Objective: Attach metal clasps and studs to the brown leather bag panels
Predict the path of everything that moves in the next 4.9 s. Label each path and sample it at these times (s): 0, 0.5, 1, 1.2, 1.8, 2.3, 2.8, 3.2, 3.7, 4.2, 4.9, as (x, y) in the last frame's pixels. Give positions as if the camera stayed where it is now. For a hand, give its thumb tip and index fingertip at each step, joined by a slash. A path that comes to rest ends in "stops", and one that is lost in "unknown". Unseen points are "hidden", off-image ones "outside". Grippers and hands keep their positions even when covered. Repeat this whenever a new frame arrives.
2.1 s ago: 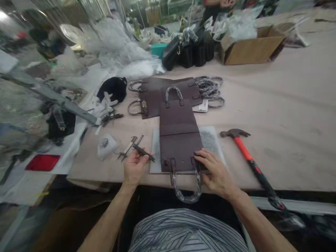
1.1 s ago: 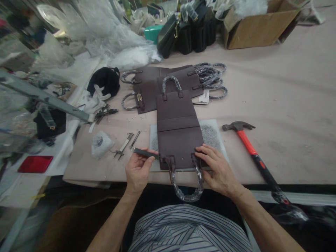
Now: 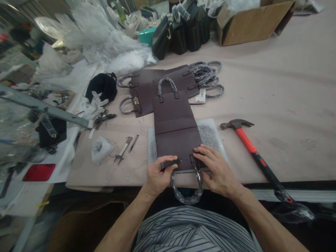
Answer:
claw hammer with red and black handle: (255, 154) (255, 154) (255, 154) (255, 154) (255, 154) (255, 154) (254, 156) (271, 138) (289, 184) (263, 164) (252, 154)
dark flat metal punch: (170, 164) (169, 164) (170, 166) (170, 166) (173, 162) (175, 160) (175, 159) (178, 158) (179, 157) (179, 159) (177, 161)
left hand: (175, 164)/(173, 161) (174, 163)/(174, 161) (175, 164)/(175, 163) (175, 164)/(175, 163) (176, 162)/(178, 160) (178, 161)/(180, 160) stops
right hand: (204, 170)/(194, 157) (204, 170)/(193, 157) (205, 171)/(193, 157) (205, 170)/(193, 157) (205, 170)/(194, 157) (226, 162)/(218, 149) (246, 158)/(249, 156) (258, 143)/(255, 152) (262, 199)/(260, 200) unknown

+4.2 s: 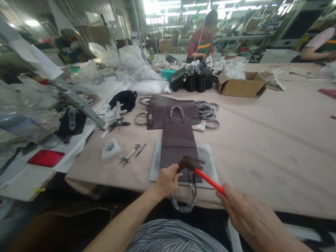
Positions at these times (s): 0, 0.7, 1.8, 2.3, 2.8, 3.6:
claw hammer with red and black handle: (240, 176) (233, 172) stops
dark flat metal punch: (179, 170) (178, 170) (172, 169) (170, 168) (175, 172) (178, 171)
left hand: (178, 172)/(181, 170) (179, 172)/(181, 171) (175, 171)/(177, 169) (173, 169)/(174, 166) (177, 173)/(180, 170) (180, 171)/(182, 171)

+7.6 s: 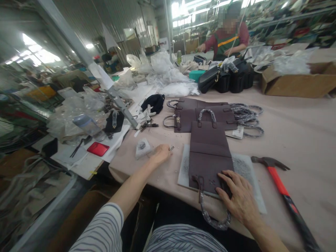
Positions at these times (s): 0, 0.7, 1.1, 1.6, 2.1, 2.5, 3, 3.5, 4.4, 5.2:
claw hammer with red and black handle: (286, 196) (286, 196) (286, 196) (286, 196) (284, 196) (279, 212) (299, 203) (296, 206) (296, 206) hidden
brown leather bag panel with wrapped handles: (210, 154) (210, 154) (210, 154) (210, 154) (210, 154) (210, 154) (210, 154) (210, 154) (212, 155) (242, 156)
thin round metal punch: (171, 148) (205, 164) (207, 172) (215, 180) (214, 180) (214, 181) (214, 179) (213, 179) (171, 158) (180, 163)
left hand: (171, 152)/(168, 153) (211, 167)/(204, 163) (210, 173)/(209, 175) (214, 182)/(217, 184) (214, 182)/(217, 184) (213, 182)/(216, 184) (214, 182)/(217, 185) (214, 181)/(217, 184) (174, 161)/(173, 160) (181, 171)/(182, 168)
right hand: (219, 185)/(218, 175) (219, 188)/(217, 176) (219, 189)/(218, 176) (240, 187)/(239, 178) (271, 183)/(277, 192) (283, 217)/(296, 234) (289, 207)/(300, 225) (242, 192)/(242, 180) (238, 199)/(235, 185) (251, 212)/(241, 199)

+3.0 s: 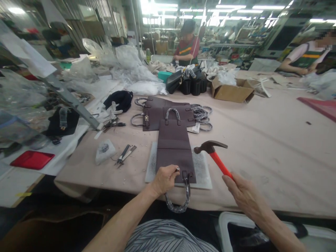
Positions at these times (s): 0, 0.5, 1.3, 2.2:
brown leather bag panel with wrapped handles: (174, 148) (174, 148) (177, 149) (197, 147)
thin round metal punch: (177, 170) (177, 170) (140, 157) (149, 161)
left hand: (178, 172)/(180, 174) (178, 172)/(180, 174) (143, 159)/(142, 159) (149, 168)/(150, 165)
right hand: (223, 179)/(229, 190) (198, 176)/(198, 167) (195, 182)/(193, 171) (200, 190)/(195, 182)

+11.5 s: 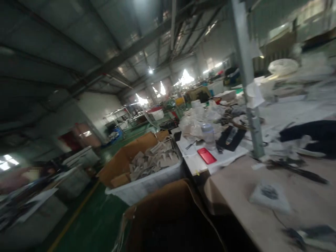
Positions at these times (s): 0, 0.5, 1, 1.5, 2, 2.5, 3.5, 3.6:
silver T-shaped pronged punch: (314, 242) (314, 242) (314, 242) (314, 242) outside outside outside outside

